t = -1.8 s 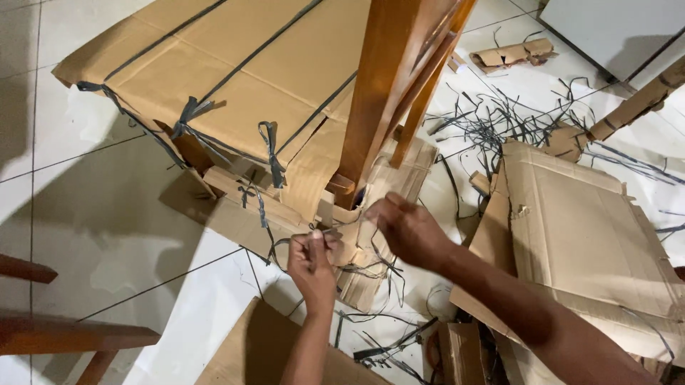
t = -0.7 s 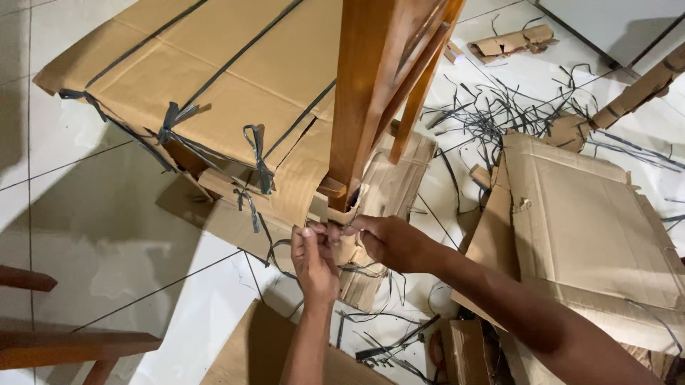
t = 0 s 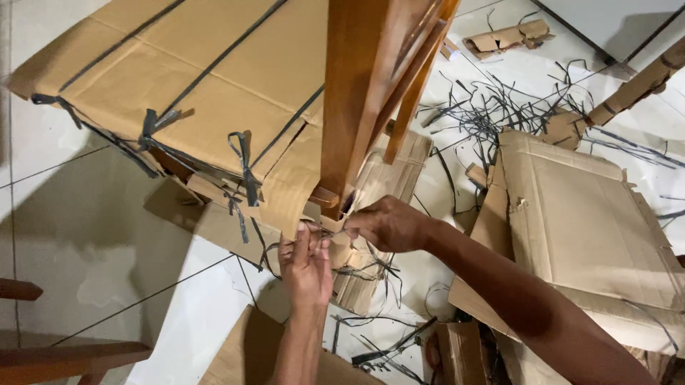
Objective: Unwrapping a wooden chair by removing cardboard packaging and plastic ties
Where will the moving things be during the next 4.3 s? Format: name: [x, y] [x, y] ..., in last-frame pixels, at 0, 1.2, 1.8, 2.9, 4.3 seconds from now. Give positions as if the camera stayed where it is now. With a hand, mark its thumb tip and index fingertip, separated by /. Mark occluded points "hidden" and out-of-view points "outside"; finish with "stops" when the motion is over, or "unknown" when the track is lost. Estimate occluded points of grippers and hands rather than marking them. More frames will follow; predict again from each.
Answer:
left hand: [301, 226]/[303, 229] [329, 265]/[330, 263] [336, 260]/[339, 266] [327, 280]/[332, 281] [316, 256]/[326, 239]
right hand: [361, 229]/[356, 233] [353, 235]/[350, 239] [362, 224]/[359, 229] [353, 250]/[338, 237] [334, 247]/[336, 243]

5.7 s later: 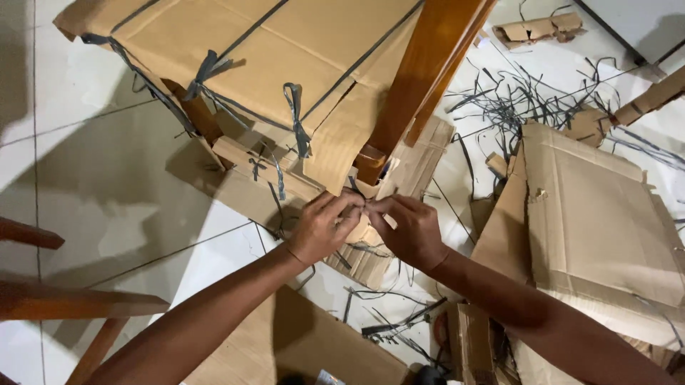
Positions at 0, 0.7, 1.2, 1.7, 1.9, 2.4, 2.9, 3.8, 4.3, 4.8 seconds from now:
left hand: [357, 206]/[361, 204] [361, 212]/[360, 202] [358, 206]/[357, 200] [356, 208]/[357, 201] [355, 205]/[357, 201] [355, 200]/[349, 203] [351, 218]/[352, 214] [364, 276]/[361, 271] [347, 288]/[345, 279] [340, 295]/[342, 285]
right hand: [372, 208]/[369, 209] [368, 212]/[365, 203] [370, 213]/[369, 208] [388, 216]/[391, 216] [376, 221]/[387, 223] [373, 220]/[388, 229] [413, 238]/[410, 238] [419, 262]/[415, 257] [423, 261]/[422, 252] [412, 282]/[391, 270]

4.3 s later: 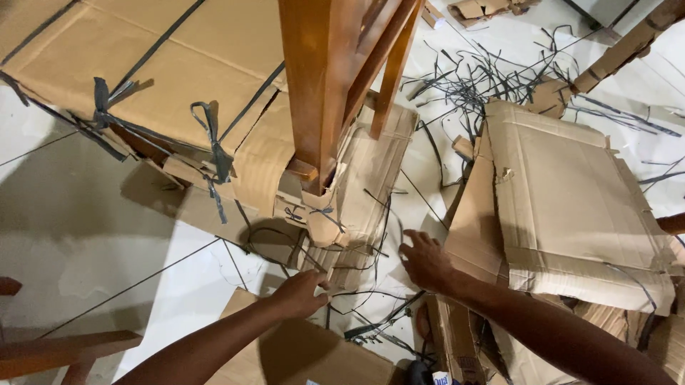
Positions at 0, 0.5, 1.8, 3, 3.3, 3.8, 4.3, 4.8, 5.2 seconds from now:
long dark plastic tie: [351, 249] [351, 249] [352, 238] [347, 235] [352, 223] [337, 248] [348, 214] [346, 213] [335, 226]
left hand: [326, 299]/[324, 290] [319, 309]/[321, 297] [307, 249]/[305, 234] [340, 233]/[340, 213] [343, 233]/[341, 227] [341, 233]/[339, 234] [340, 232]/[315, 214] [334, 241]/[315, 222] [327, 241]/[318, 222]
right hand: [403, 262]/[401, 253] [393, 285]/[371, 275] [390, 242]/[385, 239] [345, 230]/[341, 222] [354, 220]/[348, 217] [381, 195]/[373, 178] [348, 212]/[347, 215] [349, 211]/[348, 212] [353, 223]/[352, 221]

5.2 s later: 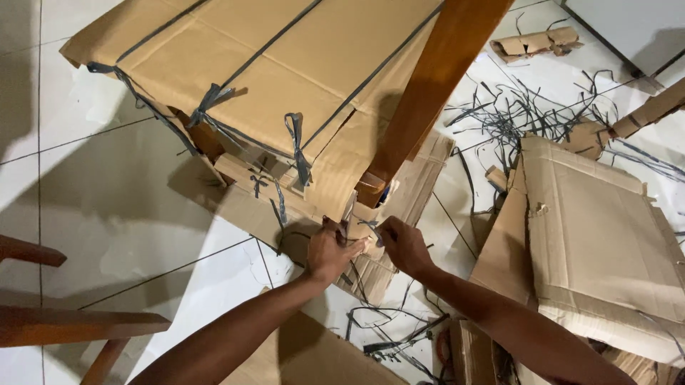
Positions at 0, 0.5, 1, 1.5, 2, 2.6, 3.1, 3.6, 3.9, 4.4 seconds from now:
long dark plastic tie: [362, 235] [359, 244] [354, 245] [355, 257] [353, 255] [352, 251] [350, 253] [358, 257] [362, 264] [358, 257]
left hand: [358, 249]/[347, 230] [356, 238]/[344, 252] [350, 240]/[350, 248] [355, 250]/[357, 257] [357, 258]/[359, 267] [345, 265]/[346, 264] [345, 251]/[348, 254] [352, 261]/[353, 261] [356, 254]/[352, 260] [356, 255]/[355, 257]
right hand: [383, 235]/[381, 232] [361, 250]/[361, 250] [361, 251]/[362, 253] [357, 269]/[353, 271] [361, 253]/[364, 255] [360, 251]/[359, 251] [368, 269]/[354, 258] [379, 288]/[363, 266] [379, 290]/[369, 272] [372, 272]/[367, 264]

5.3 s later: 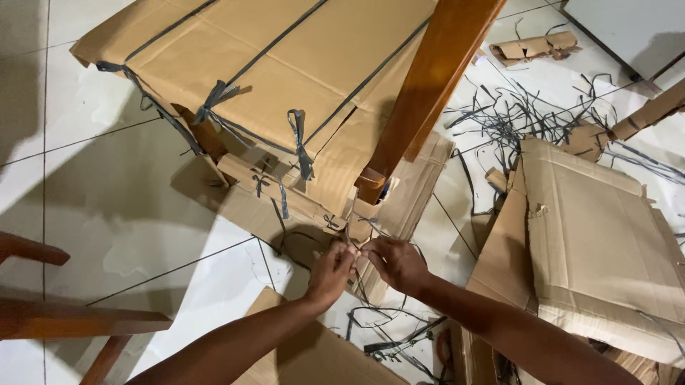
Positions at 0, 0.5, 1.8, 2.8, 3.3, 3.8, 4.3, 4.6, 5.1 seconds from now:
long dark plastic tie: [358, 248] [361, 248] [364, 252] [379, 239] [375, 239] [375, 241] [377, 239] [373, 238] [369, 243]
left hand: [349, 250]/[352, 259] [351, 243]/[356, 249] [357, 257]/[350, 267] [371, 264]/[376, 262] [362, 263]/[363, 263] [363, 257]/[367, 261] [365, 265]/[363, 265] [360, 259]/[362, 260] [367, 262]/[362, 264]
right hand: [371, 252]/[367, 253] [372, 253]/[370, 254] [378, 257]/[379, 254] [387, 236]/[386, 234] [383, 225]/[386, 228] [388, 245]/[392, 254] [391, 228]/[388, 231] [394, 238]/[380, 230] [379, 252]/[368, 243]

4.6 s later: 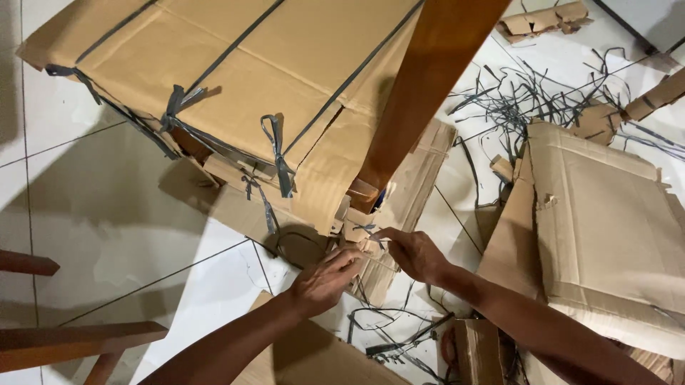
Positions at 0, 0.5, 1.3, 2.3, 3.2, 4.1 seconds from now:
left hand: [355, 270]/[357, 271] [362, 272]/[357, 274] [355, 259]/[355, 261] [354, 247]/[368, 241] [357, 247]/[363, 239] [355, 254]/[349, 252]
right hand: [391, 245]/[376, 236] [376, 259]/[364, 249] [365, 252]/[365, 251] [368, 253]/[368, 251] [371, 244]/[373, 245] [361, 255]/[360, 250]

